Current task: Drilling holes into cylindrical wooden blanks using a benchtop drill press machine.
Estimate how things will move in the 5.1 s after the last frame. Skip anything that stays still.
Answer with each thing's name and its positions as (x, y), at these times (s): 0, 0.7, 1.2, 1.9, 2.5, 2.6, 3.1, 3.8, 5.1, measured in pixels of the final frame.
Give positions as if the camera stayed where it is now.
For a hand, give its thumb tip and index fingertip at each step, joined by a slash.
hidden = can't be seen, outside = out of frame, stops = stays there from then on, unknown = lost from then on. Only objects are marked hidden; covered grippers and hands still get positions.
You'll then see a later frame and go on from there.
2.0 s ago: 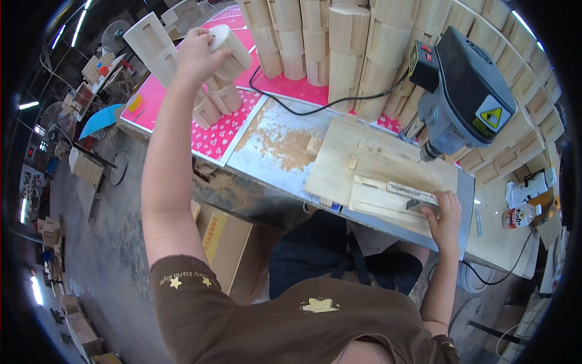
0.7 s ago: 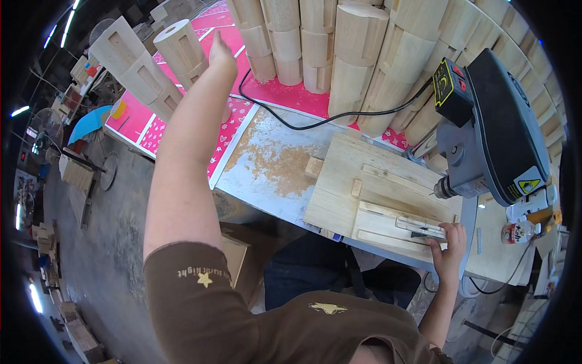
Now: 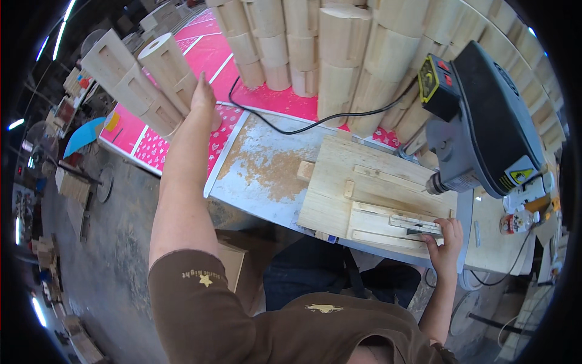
cylindrical wooden blank: (345, 37) (337, 33) (337, 105) (359, 217) (403, 219) (406, 208) (389, 186) (389, 186) hidden
wooden jig with metal guide: (398, 227) (398, 227) (398, 227) (398, 231) (414, 225) (417, 216) (401, 197) (404, 198) hidden
drill press feed lever: hidden hidden hidden (482, 161) (482, 161) (482, 161) (482, 161) (489, 187) (477, 193)
left hand: (206, 101)/(203, 95) (347, 46)/(306, 12) (322, 86)/(307, 60) (375, 192)/(371, 185) (383, 234)/(376, 210) (385, 228)/(378, 199) (364, 208)/(366, 179) (364, 206)/(365, 178) unknown
right hand: (426, 236)/(438, 224) (420, 234)/(433, 220) (421, 232)/(433, 218) (420, 227)/(432, 213) (428, 225)/(439, 212) (429, 216)/(440, 201) (439, 193)/(452, 179) (488, 194)/(489, 189) (460, 207)/(458, 204)

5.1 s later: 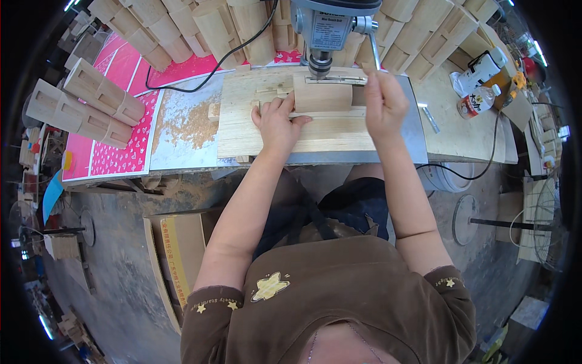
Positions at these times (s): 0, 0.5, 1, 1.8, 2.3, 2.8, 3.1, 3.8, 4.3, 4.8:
cylindrical wooden blank: hidden (321, 92) (315, 95) (288, 123) (318, 103) (302, 94) (301, 93) (302, 94) (323, 92) (324, 93)
wooden jig with metal guide: hidden (341, 101) (333, 102) (322, 124) (334, 109) (319, 101) (322, 101) (322, 101) (342, 101) (342, 101)
drill press feed lever: (375, 50) (379, 8) (372, 23) (372, 23) (372, 23) (372, 23) (376, 21) (373, 47) (377, 18) (377, 47)
right hand: (367, 75)/(365, 73) outside (364, 97)/(367, 84) (358, 117)/(362, 102) (360, 107)/(363, 87) (348, 84)/(357, 61) outside (365, 74)/(362, 64) outside (374, 72)/(370, 68)

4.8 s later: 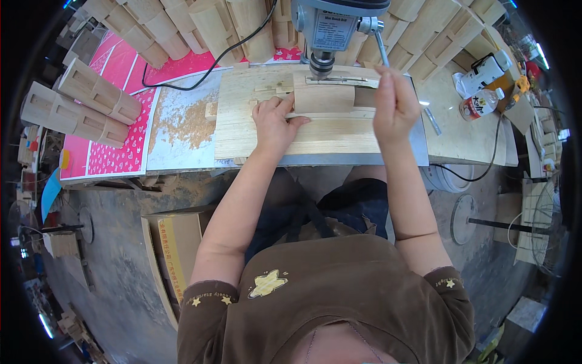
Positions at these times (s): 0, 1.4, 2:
cylindrical wooden blank: (324, 93) (238, 118) (283, 120)
wooden jig with metal guide: (343, 101) (319, 121) (321, 118)
drill press feed lever: (382, 48) (376, 21) (376, 21)
left hand: (306, 122)/(294, 96) (221, 114)/(219, 122) (263, 101)/(265, 114)
right hand: (378, 74)/(373, 70) (349, 101)/(358, 94) (349, 108)/(357, 92)

